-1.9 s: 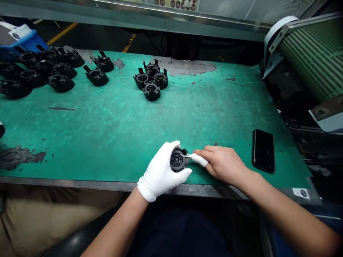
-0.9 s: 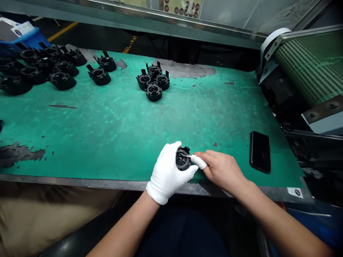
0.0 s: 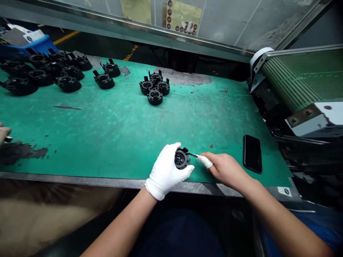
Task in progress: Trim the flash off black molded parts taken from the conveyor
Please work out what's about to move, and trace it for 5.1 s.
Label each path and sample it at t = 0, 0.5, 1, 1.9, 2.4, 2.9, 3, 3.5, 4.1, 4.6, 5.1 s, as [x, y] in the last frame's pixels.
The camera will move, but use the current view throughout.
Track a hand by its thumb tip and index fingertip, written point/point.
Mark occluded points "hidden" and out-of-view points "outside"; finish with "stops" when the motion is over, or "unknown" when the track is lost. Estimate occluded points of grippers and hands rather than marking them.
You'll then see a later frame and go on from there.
black round molded part: [182, 158] [181, 157] [182, 157] [178, 160] [179, 158] [178, 158] [177, 159] [175, 160] [164, 155] [164, 155] [173, 180]
white-handled trimming knife: [198, 157] [196, 162] [196, 162] [197, 171] [190, 179] [182, 183] [181, 183] [222, 176] [182, 157] [182, 151] [193, 181]
left hand: [191, 166]/[180, 145] [187, 171]/[186, 145] [186, 171]/[191, 145] [188, 172]/[178, 145] [185, 166]/[177, 147] [185, 167]/[175, 146] [185, 167]/[175, 147] [180, 168]/[170, 144] [174, 165]/[160, 142] [173, 162]/[161, 142] [166, 168]/[170, 156]
right hand: [207, 163]/[198, 158] [204, 165]/[198, 166] [203, 166]/[197, 167] [200, 176]/[196, 182] [192, 189]/[189, 188] [180, 188]/[178, 194] [180, 188]/[177, 195] [226, 165]/[217, 173] [190, 161]/[182, 156] [192, 151]/[182, 148] [176, 189]/[173, 180]

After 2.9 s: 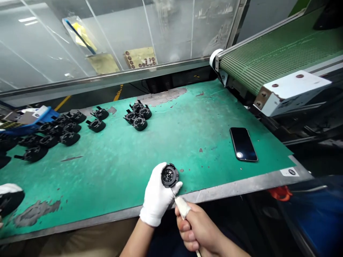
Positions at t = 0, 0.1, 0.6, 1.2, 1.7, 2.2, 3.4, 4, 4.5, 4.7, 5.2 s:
black round molded part: [170, 176] [169, 176] [166, 179] [155, 177] [156, 177] [165, 199] [176, 204] [181, 220] [173, 211] [174, 209] [173, 208]
white-handled trimming knife: [177, 200] [175, 200] [205, 182] [175, 173] [173, 166] [184, 195] [186, 207] [196, 205] [185, 212] stops
left hand: [178, 182]/[165, 165] [178, 182]/[164, 165] [173, 184]/[158, 165] [167, 183]/[149, 166] [166, 181]/[151, 165] [156, 190]/[160, 177] [175, 212]/[175, 196] [175, 242]/[164, 194] [179, 212]/[173, 195] [179, 212]/[174, 197] [179, 210]/[178, 198]
right hand: [175, 205]/[175, 212] [174, 206]/[175, 214] [205, 171]/[202, 180] [182, 174]/[175, 171] [182, 164]/[174, 163] [168, 209]/[168, 199] [188, 207]/[185, 217] [182, 214]/[174, 209] [192, 217]/[192, 233] [189, 211]/[188, 229] [190, 211]/[188, 230]

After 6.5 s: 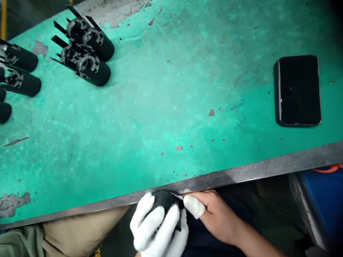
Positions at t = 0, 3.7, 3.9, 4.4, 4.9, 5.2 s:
black round molded part: [165, 208] [63, 87] stops
black round molded part: hidden [165, 136] [158, 155] [170, 168] stops
white-handled trimming knife: [181, 198] [191, 105] [179, 142] [191, 190] [195, 189] [200, 182]
left hand: [175, 207]/[181, 211] [64, 143]/[40, 119] [171, 168]/[139, 132] [188, 174]/[152, 151] [190, 176]/[153, 152] [189, 176]/[153, 155]
right hand: [187, 202]/[185, 217] [163, 126]/[162, 117] [176, 153]/[169, 134] [219, 207]/[193, 185] [227, 209]/[201, 184] [235, 200]/[210, 174]

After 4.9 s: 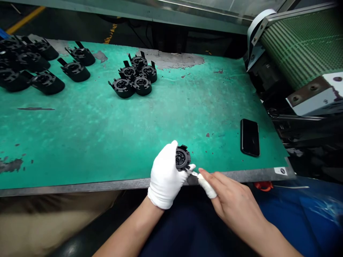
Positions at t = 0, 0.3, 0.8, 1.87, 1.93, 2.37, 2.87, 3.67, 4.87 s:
black round molded part: [182, 158] [183, 158] [164, 149] [156, 141] [156, 141] [158, 143] [151, 155] [164, 151] [167, 150]
white-handled trimming knife: [195, 174] [198, 171] [207, 162] [186, 141] [181, 140] [176, 140] [171, 139] [183, 154] [182, 154]
left hand: [192, 166]/[176, 143] [193, 165]/[177, 143] [163, 159]/[162, 131] [159, 154]/[146, 119] [165, 155]/[147, 121] [168, 151]/[156, 129] [163, 186]/[150, 161] [174, 162]/[159, 132] [182, 158]/[163, 136]
right hand: [214, 187]/[200, 170] [219, 182]/[205, 166] [219, 171]/[208, 161] [195, 146]/[185, 142] [190, 144]/[181, 140] unknown

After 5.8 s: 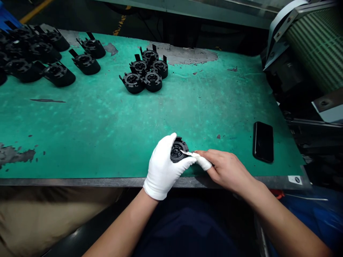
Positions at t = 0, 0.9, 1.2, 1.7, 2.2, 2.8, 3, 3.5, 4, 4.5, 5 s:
black round molded part: [178, 150] [179, 150] [176, 152] [178, 151] [180, 152] [181, 152] [181, 152] [183, 150] [183, 150] [181, 150] [186, 145]
white-handled trimming knife: [192, 154] [193, 157] [193, 157] [186, 154] [189, 154] [191, 144] [195, 149] [192, 155] [194, 152] [206, 144] [212, 141]
left hand: [194, 159]/[175, 135] [192, 158]/[181, 133] [187, 168]/[172, 127] [192, 163]/[173, 133] [194, 163]/[173, 135] [194, 164]/[176, 138] [194, 164]/[174, 135] [197, 161]/[179, 133] [196, 161]/[180, 134] [193, 163]/[186, 159] [201, 155]/[184, 147]
right hand: [204, 162]/[194, 155] [205, 166]/[195, 157] [206, 164]/[195, 155] [199, 160]/[190, 153] [199, 158]/[191, 151] [202, 151]/[193, 144] [204, 158]/[197, 158] [202, 162]/[197, 164] [205, 156]/[196, 149] [214, 152]/[205, 147] [218, 148]/[209, 144]

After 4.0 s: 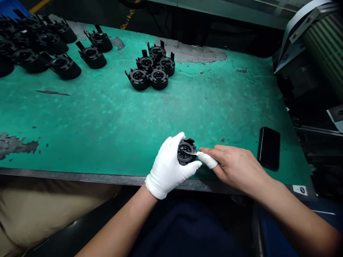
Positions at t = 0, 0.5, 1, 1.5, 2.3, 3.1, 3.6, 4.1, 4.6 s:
black round molded part: [186, 151] [184, 152] [190, 146] [184, 152] [184, 154] [185, 155] [185, 153] [187, 153] [183, 158]
white-handled trimming knife: [197, 153] [210, 146] [217, 144] [214, 146] [196, 151] [202, 156] [200, 156] [213, 149] [200, 160]
left hand: [198, 163]/[184, 135] [195, 165]/[189, 161] [204, 158]/[188, 148] [196, 170]/[183, 137] [196, 165]/[180, 137] [198, 166]/[180, 139] [194, 164]/[177, 139] unknown
right hand: [208, 159]/[199, 151] [219, 156]/[209, 149] [223, 152]/[213, 147] [221, 153]/[211, 147] [210, 157]/[198, 151] [212, 166]/[203, 166] [204, 172]/[196, 167] [214, 165]/[200, 153] [209, 172]/[199, 159]

